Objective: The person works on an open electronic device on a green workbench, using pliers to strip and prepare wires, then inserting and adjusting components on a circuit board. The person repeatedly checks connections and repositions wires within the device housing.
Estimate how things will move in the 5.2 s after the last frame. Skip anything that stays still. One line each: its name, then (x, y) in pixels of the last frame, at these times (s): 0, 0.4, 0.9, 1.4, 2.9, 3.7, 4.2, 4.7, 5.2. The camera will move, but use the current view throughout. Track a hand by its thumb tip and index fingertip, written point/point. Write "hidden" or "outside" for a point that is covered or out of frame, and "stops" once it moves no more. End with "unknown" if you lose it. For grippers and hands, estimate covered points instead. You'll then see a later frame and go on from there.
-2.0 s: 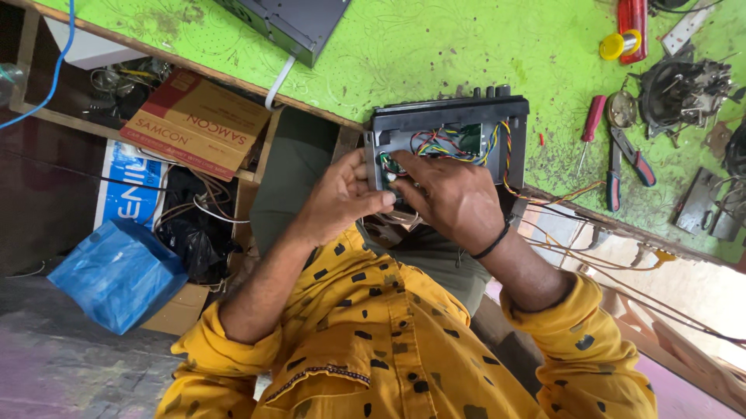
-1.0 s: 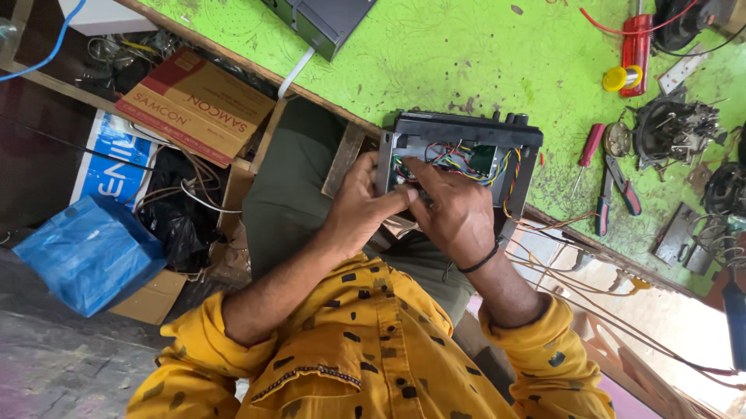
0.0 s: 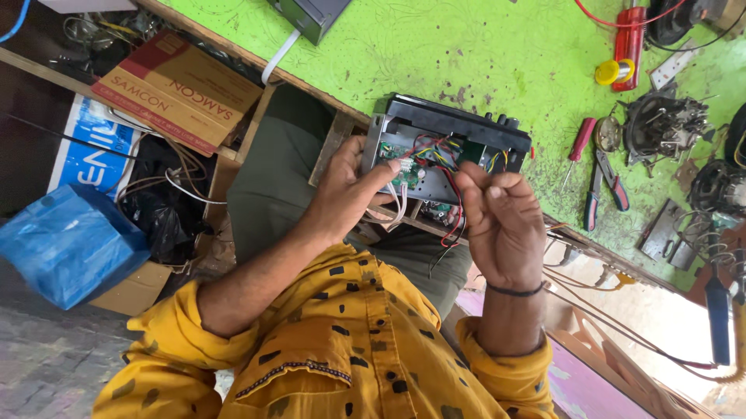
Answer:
small green circuit board: (400, 166) (400, 172) (404, 171) (407, 179) (404, 177) (415, 173) (410, 173) stops
left hand: (392, 162)/(388, 151) (387, 150)/(387, 153) (400, 179)/(388, 154) (392, 158)/(392, 159) (396, 177)/(390, 154) (406, 178)/(400, 158) stops
right hand: (492, 192)/(497, 181) (483, 196)/(493, 181) (512, 185)/(502, 172) (411, 217)/(427, 191) (483, 210)/(483, 196) (441, 151)/(433, 149) (411, 162)/(396, 160) (419, 158)/(403, 155) (419, 158)/(402, 157)

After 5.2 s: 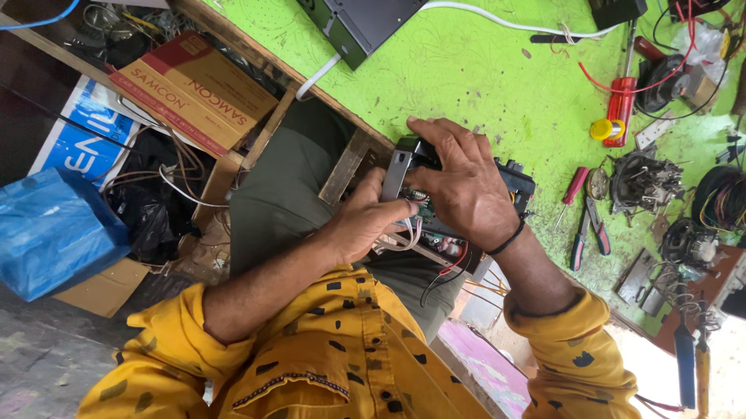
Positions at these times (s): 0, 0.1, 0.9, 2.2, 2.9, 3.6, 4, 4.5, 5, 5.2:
left hand: (411, 205)/(406, 186) (411, 206)/(406, 185) (409, 206)/(404, 187) (407, 208)/(403, 186) (407, 208)/(402, 186) (403, 208)/(401, 187) (402, 209)/(401, 187) (397, 210)/(398, 187) (398, 211)/(397, 188) (396, 200)/(394, 187)
right hand: (430, 189)/(414, 187) (428, 190)/(413, 186) (423, 195)/(414, 187) (423, 200)/(411, 191) (435, 195)/(421, 189) (435, 196)/(420, 188) (430, 194)/(418, 189) (422, 200)/(410, 190) (421, 200)/(412, 190) (416, 203)/(408, 189)

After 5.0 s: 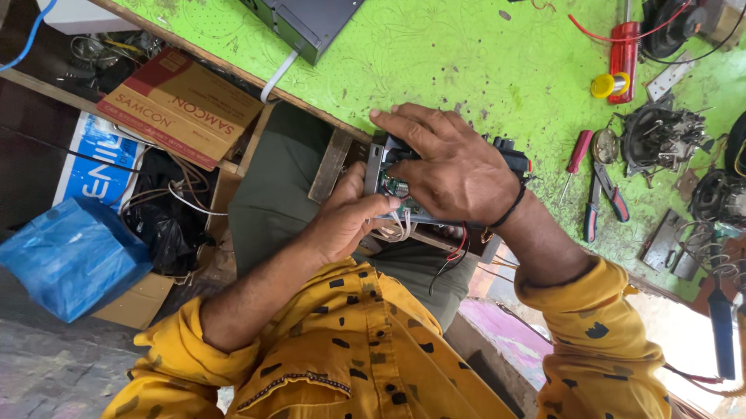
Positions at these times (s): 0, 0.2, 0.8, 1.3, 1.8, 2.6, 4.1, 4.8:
left hand: (390, 200)/(389, 176) (386, 190)/(385, 175) (383, 181)/(388, 181) (387, 178)/(392, 175) (387, 177)/(391, 173) (389, 179)/(391, 172) (387, 180)/(388, 175) (395, 200)/(392, 170)
right hand: (410, 186)/(399, 178) (404, 191)/(394, 177) (406, 195)/(410, 174) (422, 214)/(447, 172) (424, 212)/(441, 170) (424, 214)/(440, 173) (437, 203)/(445, 181) (426, 201)/(428, 183)

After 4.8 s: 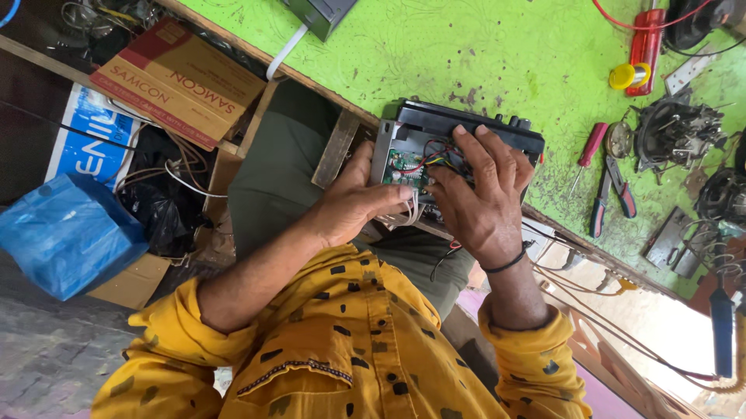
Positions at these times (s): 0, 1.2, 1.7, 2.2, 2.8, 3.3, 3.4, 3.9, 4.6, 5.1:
left hand: (403, 187)/(399, 156) (402, 186)/(402, 160) (406, 186)/(407, 160) (406, 186)/(408, 159) (407, 183)/(400, 153) (405, 182)/(399, 155) stops
right hand: (434, 189)/(437, 171) (426, 195)/(430, 166) (423, 185)/(408, 158) (414, 193)/(415, 157) (422, 190)/(424, 163) (419, 189)/(411, 157) (419, 189)/(420, 162) (419, 188)/(412, 155) (421, 184)/(411, 153) (415, 183)/(424, 165)

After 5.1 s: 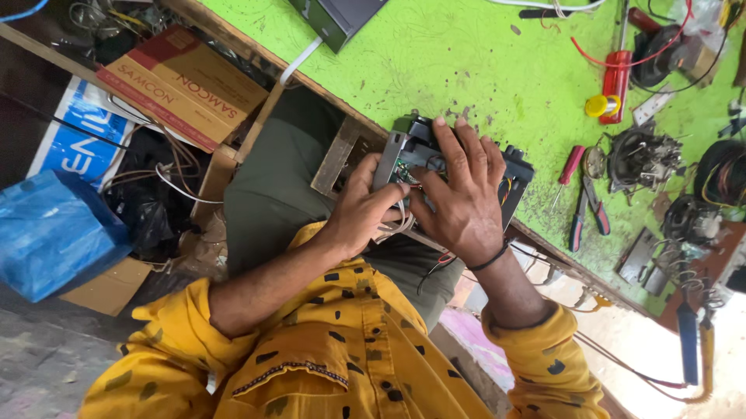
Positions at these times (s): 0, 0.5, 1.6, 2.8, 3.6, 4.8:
left hand: (404, 186)/(403, 168) (376, 149)/(389, 146) (389, 154)/(402, 150) (400, 147)/(418, 141) (399, 154)/(414, 142) (400, 156)/(416, 145)
right hand: (413, 192)/(422, 175) (411, 194)/(418, 177) (417, 200)/(408, 164) stops

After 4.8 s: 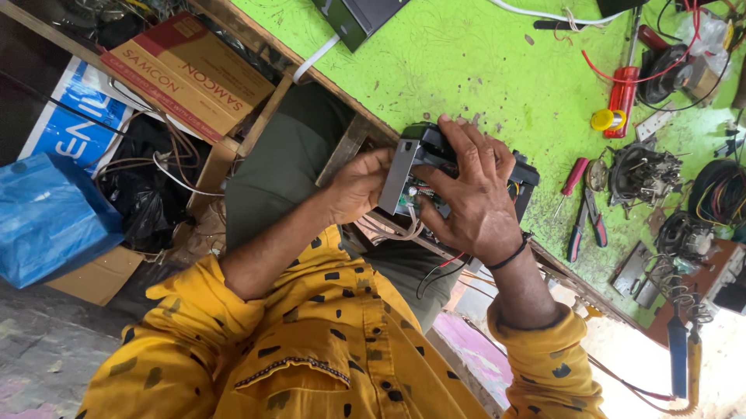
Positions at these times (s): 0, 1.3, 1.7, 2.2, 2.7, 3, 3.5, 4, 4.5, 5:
right hand: (426, 205)/(415, 171) (425, 204)/(415, 171) (425, 205)/(416, 170) (426, 204)/(418, 170) (426, 204)/(417, 171) (426, 204)/(418, 170) (426, 202)/(418, 169) (424, 202)/(429, 174) stops

